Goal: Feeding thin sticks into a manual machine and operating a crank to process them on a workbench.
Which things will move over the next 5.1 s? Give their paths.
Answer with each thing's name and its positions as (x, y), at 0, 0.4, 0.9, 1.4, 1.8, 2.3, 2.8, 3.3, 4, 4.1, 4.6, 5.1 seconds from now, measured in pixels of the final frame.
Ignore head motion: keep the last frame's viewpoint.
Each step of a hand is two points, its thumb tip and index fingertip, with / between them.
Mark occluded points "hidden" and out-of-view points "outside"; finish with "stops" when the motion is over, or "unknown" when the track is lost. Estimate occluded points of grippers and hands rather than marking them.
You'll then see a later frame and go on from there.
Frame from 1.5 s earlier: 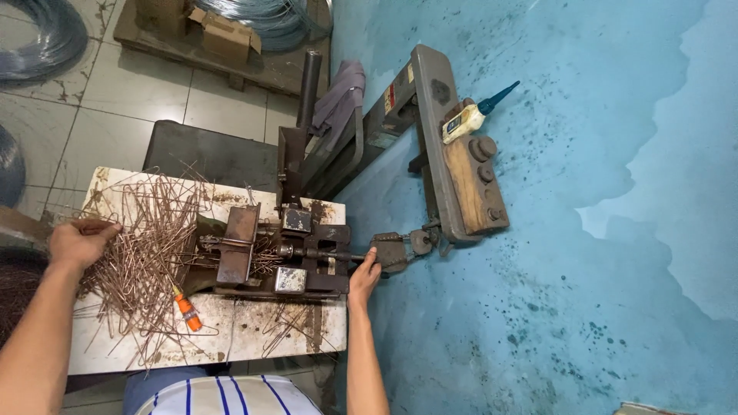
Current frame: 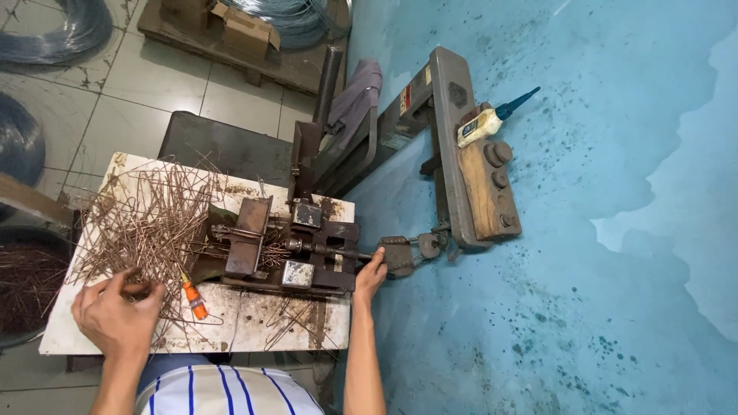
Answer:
thin bent copper wire stick: (141, 280) (134, 229) (252, 222) (268, 233) (277, 238) (278, 236) (269, 237) (264, 234) (265, 235) (265, 236) stops
left hand: (160, 281)/(133, 270) (141, 234)/(110, 220) (223, 227)/(220, 215) (234, 238)/(233, 229) (240, 242)/(246, 237) (243, 244)/(249, 239) (236, 246)/(240, 243) (239, 249)/(247, 239) (239, 255)/(250, 232) (240, 257)/(251, 233) (248, 272)/(262, 245) (239, 266)/(260, 245)
right hand: (382, 250)/(376, 255) (382, 249)/(385, 250) (308, 234)/(314, 221) (314, 238)/(315, 233) (323, 251)/(324, 248) (326, 246)/(326, 243) (303, 242)/(290, 231) (313, 250)/(285, 235) (306, 264)/(286, 245) (303, 256)/(284, 246) (298, 262)/(282, 247) (239, 268)/(274, 257)

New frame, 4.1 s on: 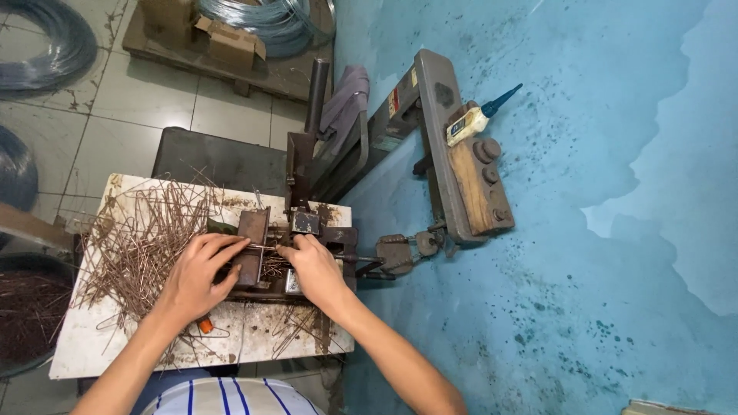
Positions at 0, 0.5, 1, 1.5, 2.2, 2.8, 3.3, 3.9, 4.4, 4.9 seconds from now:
left hand: (238, 269)/(247, 245) (247, 283)/(259, 255) (238, 278)/(257, 256) (278, 271)/(257, 247) (266, 279)/(271, 250) (264, 276)/(270, 250) (260, 270)/(270, 252) (268, 275)/(268, 253) (270, 271)/(265, 234) (272, 271)/(260, 234)
right hand: (301, 264)/(281, 255) (296, 270)/(279, 256) (238, 281)/(271, 267) (266, 301)/(273, 283) (376, 245)/(380, 252) (372, 241)/(370, 250) (377, 245)/(362, 263) (376, 244)/(367, 258) (373, 246)/(377, 253) (347, 249)/(368, 250)

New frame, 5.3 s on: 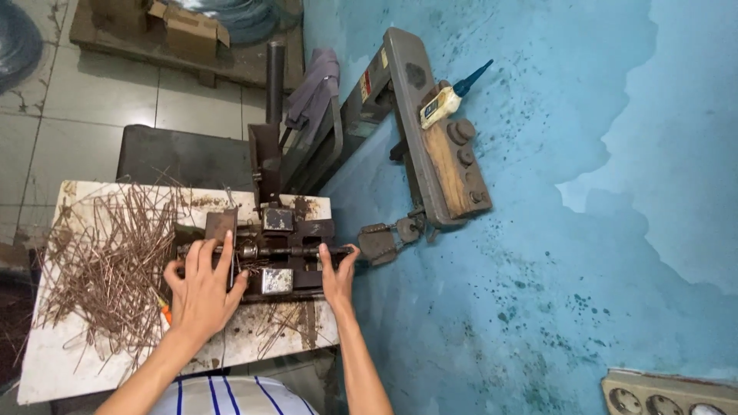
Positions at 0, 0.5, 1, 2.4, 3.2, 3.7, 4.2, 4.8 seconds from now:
hinged clamp lever with dark handle: (271, 128) (271, 128) (271, 128) (271, 128) (271, 128) (269, 140) (284, 261) (281, 262)
left hand: (244, 272)/(232, 237) (248, 278)/(231, 237) (244, 275)/(234, 240) (243, 274)/(232, 239) (236, 138)/(221, 144) (266, 144)/(263, 159) (264, 292)/(281, 236) (312, 375)/(322, 330)
right hand: (326, 245)/(343, 248) (328, 243)/(340, 242) (320, 241)/(347, 237) (323, 239)/(340, 239) (328, 244)/(341, 247) (329, 245)/(340, 250) (326, 240)/(338, 245) (342, 261)/(339, 252)

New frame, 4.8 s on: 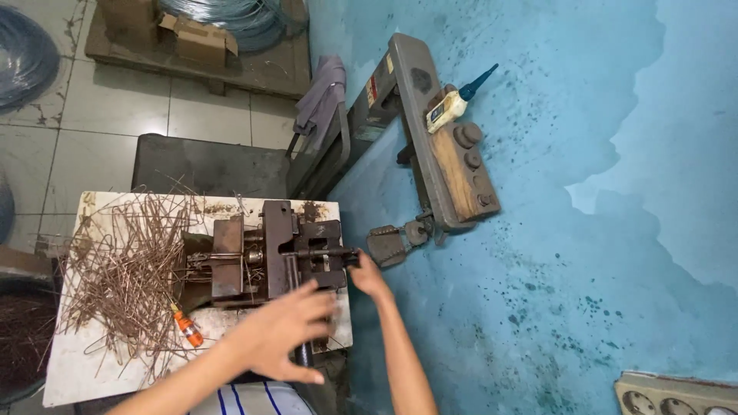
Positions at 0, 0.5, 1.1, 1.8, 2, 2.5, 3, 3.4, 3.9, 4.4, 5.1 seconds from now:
metal hand crank with shaft: (354, 255) (352, 280) (372, 233) (353, 272) (360, 288) (371, 231) (350, 248) (359, 285) (374, 240) (353, 222) (358, 285)
left hand: (324, 383)/(332, 336) (317, 358)/(306, 354) (319, 361)/(309, 355) stops
right hand: (350, 265)/(347, 256) (349, 329)/(356, 303) (406, 231)/(388, 217) (339, 312)/(351, 286) (375, 339)/(364, 321) (391, 229)/(374, 209) (341, 231)/(342, 222) (362, 331)/(367, 319) (400, 245)/(383, 210) (357, 197)/(360, 180) (355, 328)/(373, 329)

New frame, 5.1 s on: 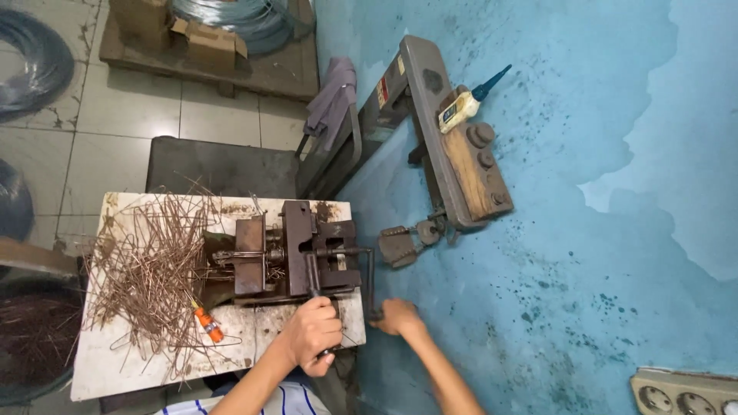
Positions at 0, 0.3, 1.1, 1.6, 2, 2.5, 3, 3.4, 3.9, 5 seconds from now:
hinged clamp lever with dark handle: (310, 266) (311, 267) (311, 263) (311, 267) (310, 269) (310, 269) (311, 270) (311, 268) (309, 195) (297, 136)
metal hand crank with shaft: (371, 281) (391, 264) (363, 231) (370, 279) (381, 276) (394, 246) (386, 284) (370, 273) (384, 243) (360, 256)
left hand: (336, 355)/(328, 347) (336, 355)/(331, 348) (336, 350)/(326, 343) (334, 356)/(326, 348) (331, 358)/(322, 351) (340, 345)/(326, 338) (285, 287)/(309, 248) (288, 282)/(298, 246) (296, 213)/(304, 203) (259, 206)/(251, 195)
right hand: (369, 324)/(387, 325) (431, 290)/(413, 276) (370, 213)/(365, 204) (380, 324)/(377, 317) (416, 316)/(410, 311) (422, 234)/(421, 247) (402, 319)/(401, 320) (347, 302)/(366, 292) (380, 260)/(378, 256) (385, 245)/(377, 249)

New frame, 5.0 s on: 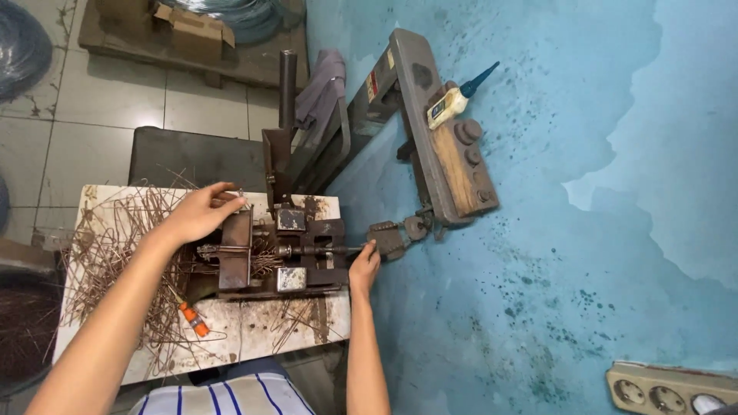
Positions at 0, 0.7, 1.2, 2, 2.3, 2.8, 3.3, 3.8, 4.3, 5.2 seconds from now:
thin bent copper wire stick: hidden hidden hidden (129, 331) (125, 334) (77, 343) (228, 255) (258, 248) stops
left hand: (244, 202)/(236, 190) (154, 282)/(141, 255) (107, 312)/(90, 301) (127, 334)/(114, 326) (122, 343)/(106, 337) (62, 351)/(36, 335) (196, 262)/(186, 229) (231, 260)/(222, 223) (244, 272)/(244, 244) (260, 295)/(244, 250)
right hand: (373, 241)/(365, 244) (374, 242)/(367, 244) (374, 242)/(363, 245) (373, 243)/(368, 244) (373, 243)/(368, 242) (374, 243)/(372, 242) (322, 229)/(321, 219) (291, 248)/(290, 242) (280, 251)/(278, 249) (272, 253)/(283, 244)

